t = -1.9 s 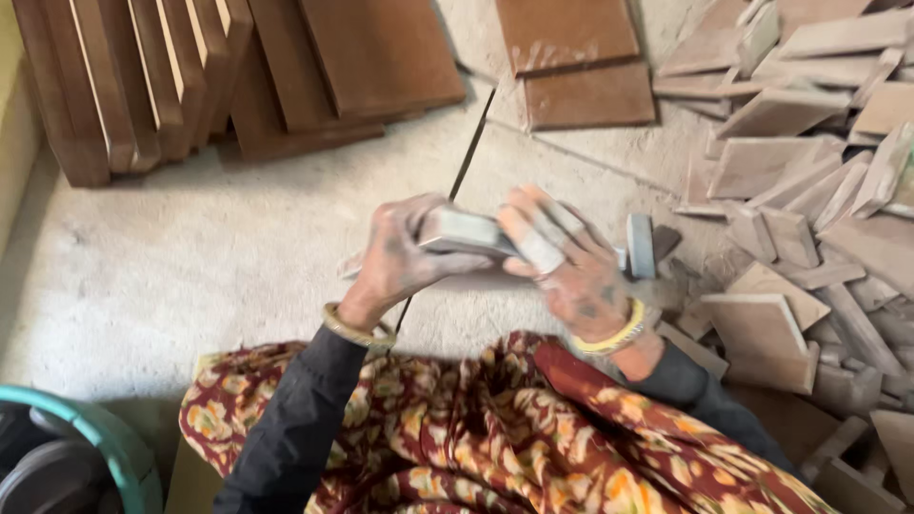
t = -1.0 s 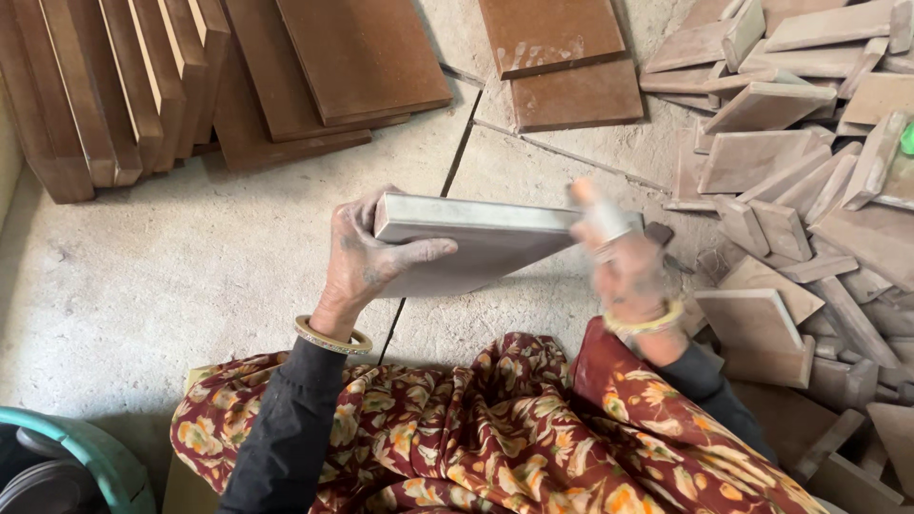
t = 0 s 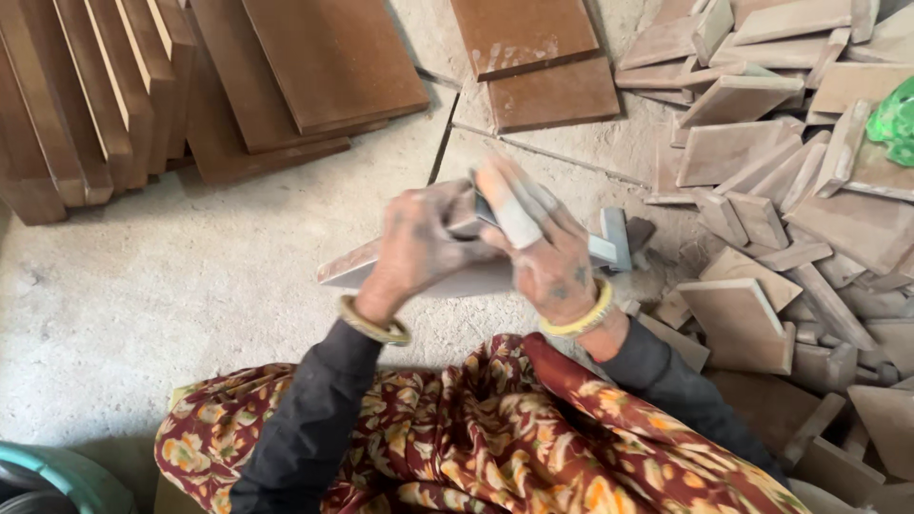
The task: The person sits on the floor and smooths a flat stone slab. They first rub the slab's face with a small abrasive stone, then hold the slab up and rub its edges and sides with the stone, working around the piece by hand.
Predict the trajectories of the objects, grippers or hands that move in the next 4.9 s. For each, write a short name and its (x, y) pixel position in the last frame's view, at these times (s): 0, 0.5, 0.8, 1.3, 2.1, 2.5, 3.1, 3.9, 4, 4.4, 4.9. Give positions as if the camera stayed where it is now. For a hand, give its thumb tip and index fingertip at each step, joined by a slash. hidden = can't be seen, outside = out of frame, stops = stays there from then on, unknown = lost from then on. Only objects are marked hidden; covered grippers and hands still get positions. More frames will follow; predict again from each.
flat grey-brown stone slab: (468, 254) (420, 255) (472, 228) (440, 248) (436, 247) (441, 242) (457, 242) (456, 238) (448, 239) (440, 255) (428, 264)
small dark abrasive piece: (486, 208) (539, 194) (575, 157) (520, 181) (435, 218) (475, 252) (473, 240) (443, 210) (465, 237) (420, 228) (413, 245)
left hand: (487, 242)/(474, 209) (363, 262)/(333, 234) (407, 268)/(394, 238) (404, 259)/(385, 227) (448, 239)/(443, 194) (436, 253)/(431, 203) (461, 257)/(460, 210) (467, 253)/(454, 212) (448, 260)/(440, 219) (460, 252)/(441, 205) (436, 266)/(427, 212)
right hand: (508, 233)/(503, 198) (536, 217)/(528, 191) (567, 190)/(577, 146) (473, 247)/(466, 219) (457, 241)/(450, 191) (480, 277)/(475, 228) (456, 267)/(474, 186) (456, 281)/(463, 181) (456, 284)/(466, 189) (436, 294)/(434, 190) (427, 313)/(421, 212)

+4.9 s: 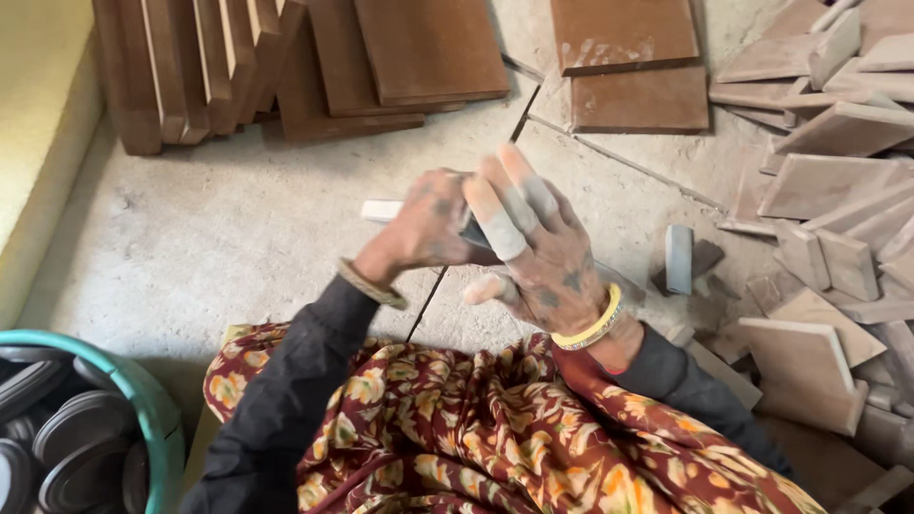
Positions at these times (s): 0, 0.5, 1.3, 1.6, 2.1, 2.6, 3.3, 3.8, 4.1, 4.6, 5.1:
flat grey-brown stone slab: (483, 251) (567, 270) (490, 253) (475, 254) (490, 243) (491, 228) (507, 228) (505, 231) (519, 239) (501, 228) (494, 218)
small dark abrasive piece: (477, 228) (418, 243) (586, 238) (622, 224) (557, 234) (564, 242) (581, 246) (562, 236) (526, 206) (571, 245) (532, 243)
left hand: (490, 255)/(491, 199) (454, 252)/(459, 200) (432, 262)/(428, 230) (410, 263)/(399, 234) (437, 251)/(431, 220) (441, 231)/(422, 170) (483, 229)/(481, 178) (507, 235)/(512, 191) (529, 250)/(533, 184) (489, 234)/(492, 188) (479, 221)/(479, 177)
right hand: (479, 298)/(492, 198) (441, 290)/(443, 219) (568, 257)/(580, 215) (612, 237)/(609, 210) (555, 258)/(573, 206) (571, 262)/(587, 213) (563, 278)/(595, 205) (528, 285)/(573, 183) (512, 286)/(560, 170) (547, 268)/(568, 203) (527, 276)/(533, 222)

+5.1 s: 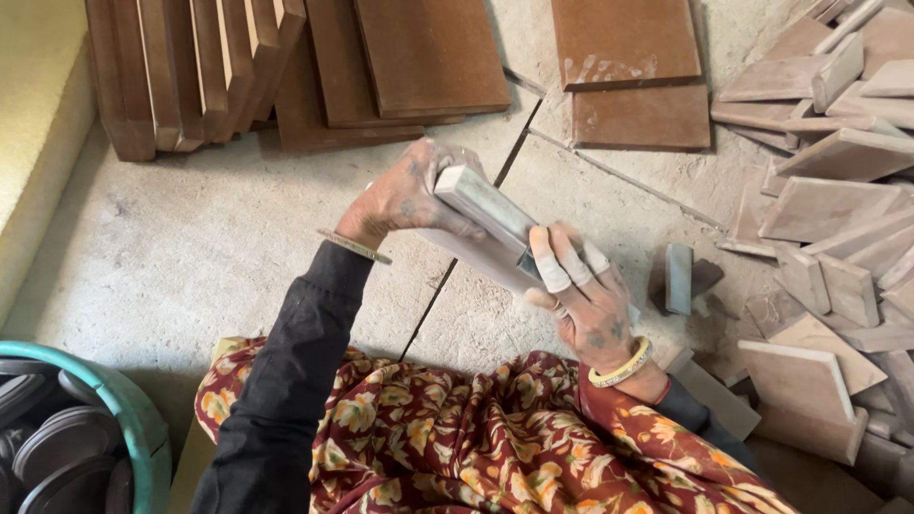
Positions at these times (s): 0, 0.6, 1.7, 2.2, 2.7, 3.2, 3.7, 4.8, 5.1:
small dark abrasive piece: (531, 263) (509, 247) (497, 232) (510, 257) (511, 266) (528, 263) (529, 263) (567, 265) (499, 244)
left hand: (478, 238)/(478, 193) (491, 233)/(509, 188) (503, 263)/(512, 211) (492, 259)/(495, 213) (477, 255)/(481, 212) (460, 245)/(455, 178) (475, 260)/(478, 214) (448, 253)/(438, 210) (474, 259)/(470, 212)
right hand: (526, 296)/(533, 242) (514, 276)/(512, 224) (511, 268)/(517, 211) (513, 281)/(516, 220) (510, 282)/(509, 224) (520, 280)/(520, 224) (525, 280)/(527, 226) (567, 274)/(552, 246) (535, 277)/(520, 256)

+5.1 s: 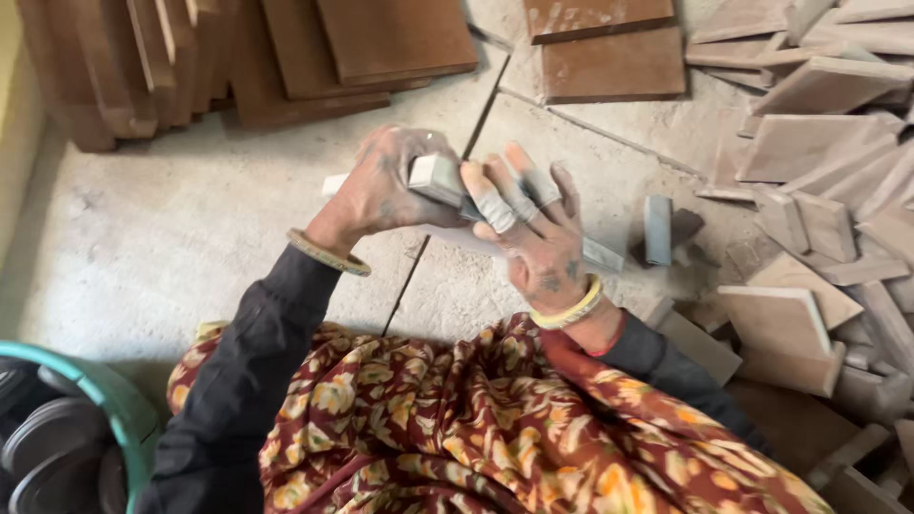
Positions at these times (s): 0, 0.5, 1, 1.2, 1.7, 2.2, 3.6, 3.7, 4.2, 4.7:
flat grey-brown stone slab: (464, 217) (466, 213) (454, 217) (473, 218) (481, 207) (467, 211) (495, 225) (494, 223) (487, 235) (490, 237)
small dark abrasive piece: (473, 207) (542, 219) (579, 216) (486, 183) (566, 206) (604, 207) (547, 233) (536, 236) (477, 214) (477, 200)
left hand: (449, 225)/(442, 177) (426, 216)/(403, 160) (403, 217)/(389, 179) (470, 217)/(457, 160) (462, 209)/(444, 154) (404, 199)/(382, 147) (488, 246)/(478, 188) (487, 246)/(474, 193) (504, 252)/(500, 206) (507, 245)/(505, 205)
right hand: (511, 238)/(496, 217) (557, 242)/(531, 230) (584, 232)/(570, 216) (512, 218)/(496, 196) (571, 223)/(552, 211) (603, 238)/(594, 217) (564, 257)/(565, 216) (544, 261)/(546, 214) (510, 247)/(496, 191) (507, 241)/(495, 181)

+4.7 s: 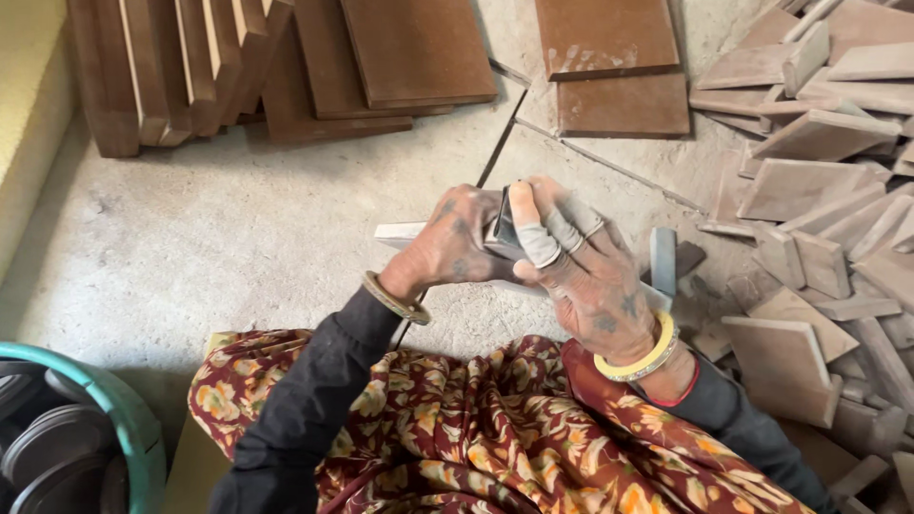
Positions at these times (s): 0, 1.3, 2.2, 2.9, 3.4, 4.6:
flat grey-brown stone slab: (507, 260) (503, 247) (514, 254) (516, 255) (527, 251) (497, 224)
small dark abrasive piece: (506, 224) (523, 238) (592, 238) (548, 233) (574, 234) (561, 250)
left hand: (523, 268)/(523, 230) (512, 262)/(509, 225) (479, 266)/(472, 225) (504, 276)/(493, 232) (520, 273)/(509, 229) (479, 218)/(463, 151)
right hand: (531, 265)/(526, 207) (536, 265)/(525, 222) (589, 259)/(594, 213) (573, 266)/(572, 233) (597, 281)/(583, 266) (597, 266)/(581, 244)

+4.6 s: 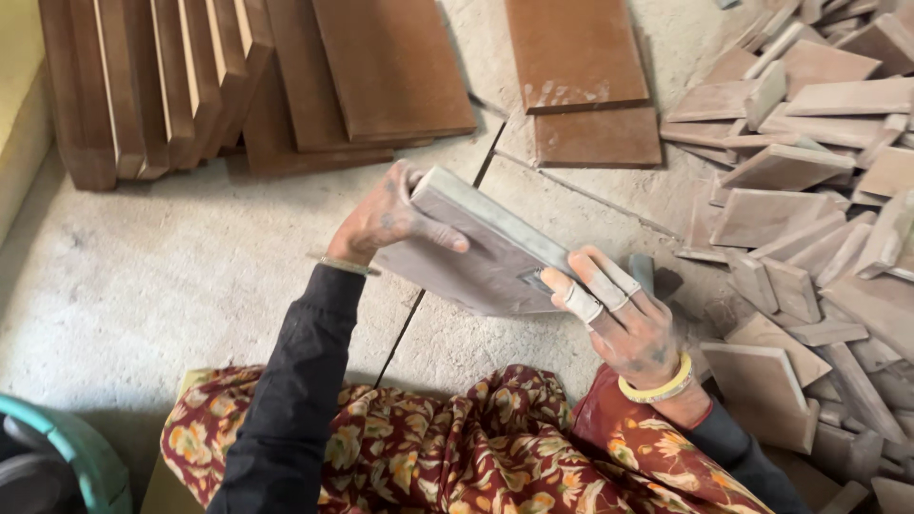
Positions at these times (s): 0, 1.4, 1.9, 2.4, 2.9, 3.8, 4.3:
flat grey-brown stone slab: (478, 254) (489, 271) (488, 277) (482, 273) (477, 272) (471, 271) (470, 278)
left hand: (460, 249)/(443, 182) (475, 281)/(484, 240) (478, 286)/(493, 250) (477, 290)/(490, 242) (477, 286)/(486, 248) (440, 276)/(441, 239) (433, 284)/(429, 250)
right hand: (576, 295)/(559, 275) (529, 335)/(526, 278) (514, 324)/(505, 266) (511, 313)/(500, 251) (497, 309)/(481, 247) (540, 306)/(528, 256) (536, 303)/(527, 259)

